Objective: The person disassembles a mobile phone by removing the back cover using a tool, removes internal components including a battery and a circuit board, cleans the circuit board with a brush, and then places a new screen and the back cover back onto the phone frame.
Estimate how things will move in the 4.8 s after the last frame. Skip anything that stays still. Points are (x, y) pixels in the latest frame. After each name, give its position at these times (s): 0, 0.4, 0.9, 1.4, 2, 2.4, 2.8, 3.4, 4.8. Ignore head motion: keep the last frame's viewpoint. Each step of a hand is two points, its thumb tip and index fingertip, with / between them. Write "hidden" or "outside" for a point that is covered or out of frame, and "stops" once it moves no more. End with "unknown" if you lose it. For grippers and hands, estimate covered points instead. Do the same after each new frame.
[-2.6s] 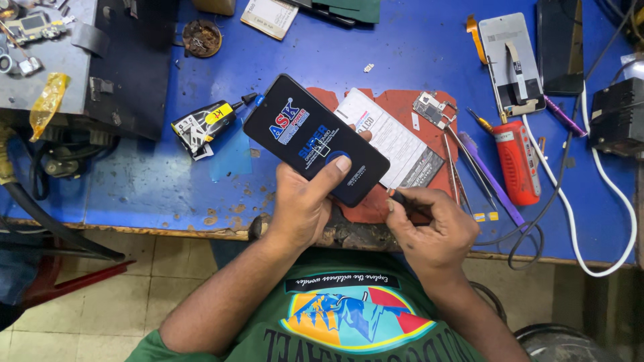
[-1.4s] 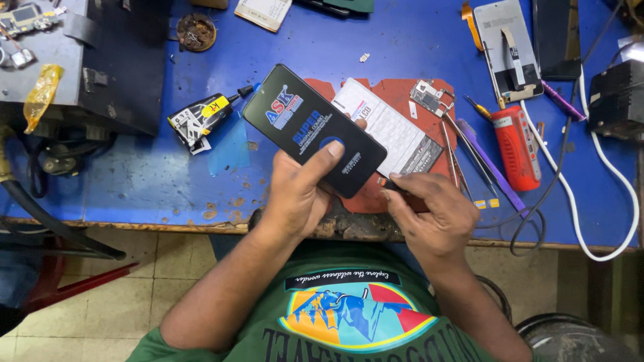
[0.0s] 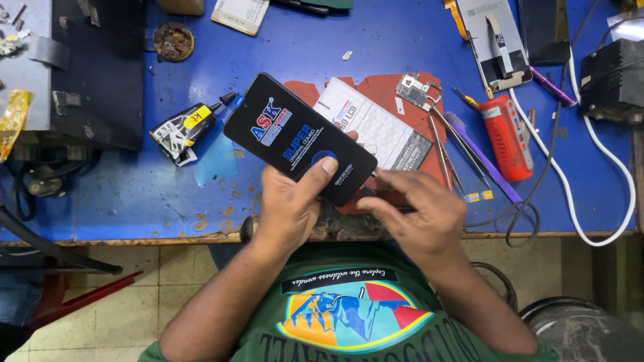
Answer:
black smartphone with ASK screen film: (300, 140) (334, 142) (353, 135) (355, 145) (345, 151) (348, 147) (525, 46) (525, 45) (524, 66)
black charging cable: (498, 218) (521, 224) (520, 222) (516, 220) (517, 221) (521, 236) (553, 128) (585, 18) (556, 165)
white and black LCD packet: (374, 131) (374, 131) (374, 131) (374, 131) (374, 131) (374, 131) (380, 135) (381, 143) (298, 114)
small phone circuit board: (418, 93) (418, 93) (418, 93) (418, 93) (418, 93) (418, 93) (418, 93) (418, 93) (433, 107)
left hand: (333, 161)/(329, 125) (361, 183)/(369, 169) (359, 189)/(362, 169) (359, 186)/(364, 175) (332, 164)/(340, 148) (342, 154)/(345, 141) (378, 152)/(377, 108) (362, 177)/(379, 117) (416, 112)/(439, 84)
right hand: (366, 197)/(383, 171) (374, 192)/(370, 159) (384, 185)/(384, 152) (387, 189)/(379, 160) (375, 195)/(376, 158) (345, 211)/(376, 156) (489, 110)/(538, 71) (521, 82)/(548, 58) (486, 166)/(487, 151)

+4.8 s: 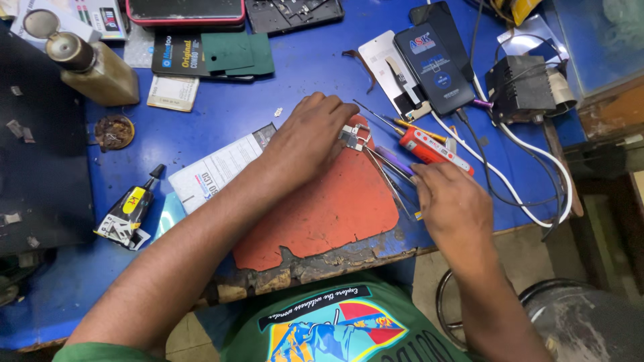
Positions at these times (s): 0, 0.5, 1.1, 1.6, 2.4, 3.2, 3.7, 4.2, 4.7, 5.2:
small phone circuit board: (352, 137) (305, 199) (283, 220) stops
purple toothbrush: (408, 169) (417, 166) (332, 168) (331, 193) (322, 200) (324, 199) (335, 186) (339, 184) (326, 199) (324, 197)
left hand: (340, 142)/(353, 113) (298, 195)/(306, 181) (247, 190)/(267, 180) (243, 179)/(252, 168) (265, 182)/(261, 175) (258, 186)/(263, 175) (257, 186)/(264, 177) (259, 185)/(263, 175) (252, 180)/(260, 169) (252, 181)/(261, 167)
right hand: (416, 178)/(414, 164) (411, 173)/(415, 159) (333, 180)/(321, 182) (336, 214)/(318, 211) (325, 219)/(314, 212) (330, 216)/(320, 212) (331, 204)/(327, 202) (334, 202)/(329, 201) (332, 212)/(321, 210) (331, 213)/(319, 210)

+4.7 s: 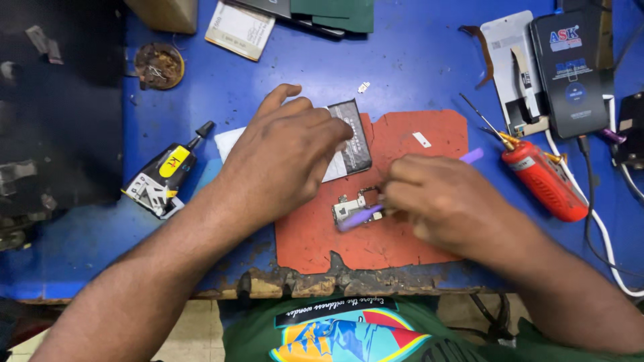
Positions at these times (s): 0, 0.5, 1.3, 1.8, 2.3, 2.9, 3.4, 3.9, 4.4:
white and black LCD packet: (294, 150) (294, 150) (294, 150) (294, 150) (294, 150) (294, 150) (294, 150) (295, 139) (275, 109)
purple toothbrush: (410, 190) (409, 187) (426, 179) (433, 179) (426, 184) (435, 179) (425, 184) (418, 188) (423, 179)
left hand: (330, 143)/(345, 132) (333, 147)/(352, 133) (342, 161)/(355, 151) (334, 174)/(356, 156) (334, 171)/(353, 152) (335, 170)/(352, 156) (335, 166)/(351, 153) (341, 170)/(364, 144) (320, 156)/(350, 131)
right hand: (411, 207)/(403, 204) (409, 208)/(401, 203) (425, 199)/(410, 195) (417, 192)/(416, 193) (421, 203)/(409, 201) (423, 195)/(419, 194) (424, 208)/(414, 204) (415, 205)/(408, 204) (417, 198)/(407, 198)

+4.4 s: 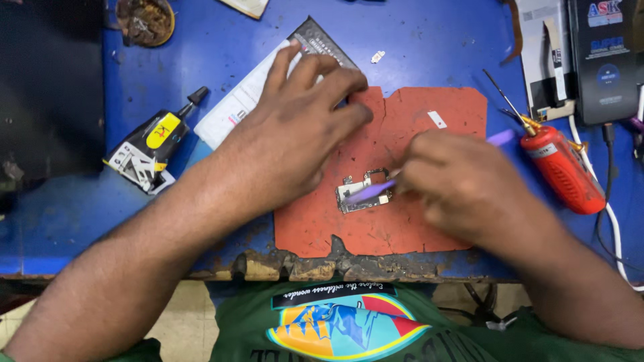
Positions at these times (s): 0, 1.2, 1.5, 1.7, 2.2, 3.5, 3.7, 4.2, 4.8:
purple toothbrush: (428, 169) (420, 172) (423, 169) (421, 177) (435, 161) (438, 159) (419, 172) (422, 176) (471, 129)
left hand: (320, 142)/(353, 116) (343, 154)/(352, 130) (344, 155)/(352, 130) (346, 155)/(352, 130) (344, 156)/(350, 132) (340, 160)/(349, 138) (341, 163)/(352, 138) (344, 181)/(369, 171) (343, 226)/(347, 169)
right hand: (420, 189)/(410, 189) (427, 202)/(415, 191) (431, 203)/(415, 189) (418, 200)/(408, 196) (431, 182)/(417, 179) (418, 173)/(414, 172) (422, 203)/(407, 193) (429, 207)/(410, 196) (457, 121)/(480, 120)

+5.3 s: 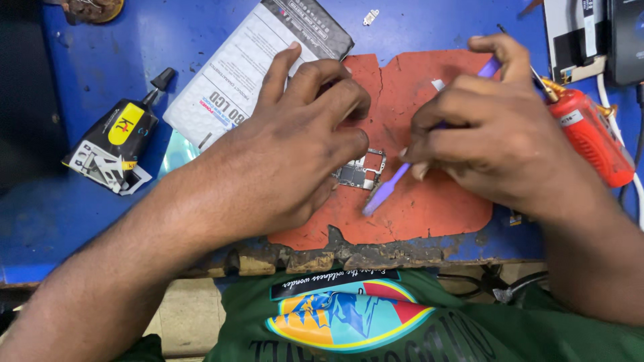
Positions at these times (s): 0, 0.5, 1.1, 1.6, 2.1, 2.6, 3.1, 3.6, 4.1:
small phone circuit board: (359, 171) (358, 173) (352, 174) (354, 174) (359, 173) (357, 180) (349, 181) stops
purple toothbrush: (433, 136) (429, 131) (414, 144) (416, 141) (451, 121) (439, 148) (421, 162) (405, 171) (426, 164)
left hand: (324, 186)/(352, 149) (325, 178)/(355, 149) (327, 174)/(357, 147) (326, 182)/(354, 146) (325, 188)/(340, 140) (316, 159)/(324, 148) (336, 160)/(343, 156) (339, 160)/(355, 154) (342, 161)/(344, 158)
right hand: (426, 154)/(425, 162) (424, 151)/(415, 165) (407, 171)/(398, 172) (408, 162)/(401, 166) (430, 128)/(441, 115) (420, 170)/(422, 153) (407, 185)/(410, 169) (393, 192)/(389, 179) (410, 182)/(413, 169)

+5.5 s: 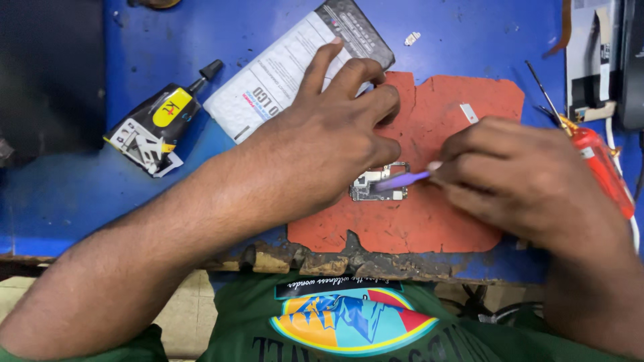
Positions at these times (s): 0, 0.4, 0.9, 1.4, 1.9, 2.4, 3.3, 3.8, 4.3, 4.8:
purple toothbrush: (453, 168) (443, 172) (450, 171) (439, 181) (437, 184) (448, 175) (436, 179) (446, 176) (440, 183) (434, 187)
left hand: (367, 160)/(369, 161) (359, 158)/(372, 159) (361, 161)/(368, 160) (365, 160)/(372, 159) (362, 143)/(369, 138) (361, 151)/(369, 143) (354, 149)/(363, 143) (357, 153)/(369, 144) (355, 154)/(370, 141) (352, 155)/(370, 144)
right hand: (442, 187)/(445, 175) (425, 191)/(432, 178) (437, 185)/(440, 174) (426, 201)/(427, 187) (421, 201)/(425, 190) (431, 195)/(439, 181) (419, 197)/(422, 184) (427, 192)/(434, 180) (424, 201)/(433, 192) (423, 205)/(423, 190)

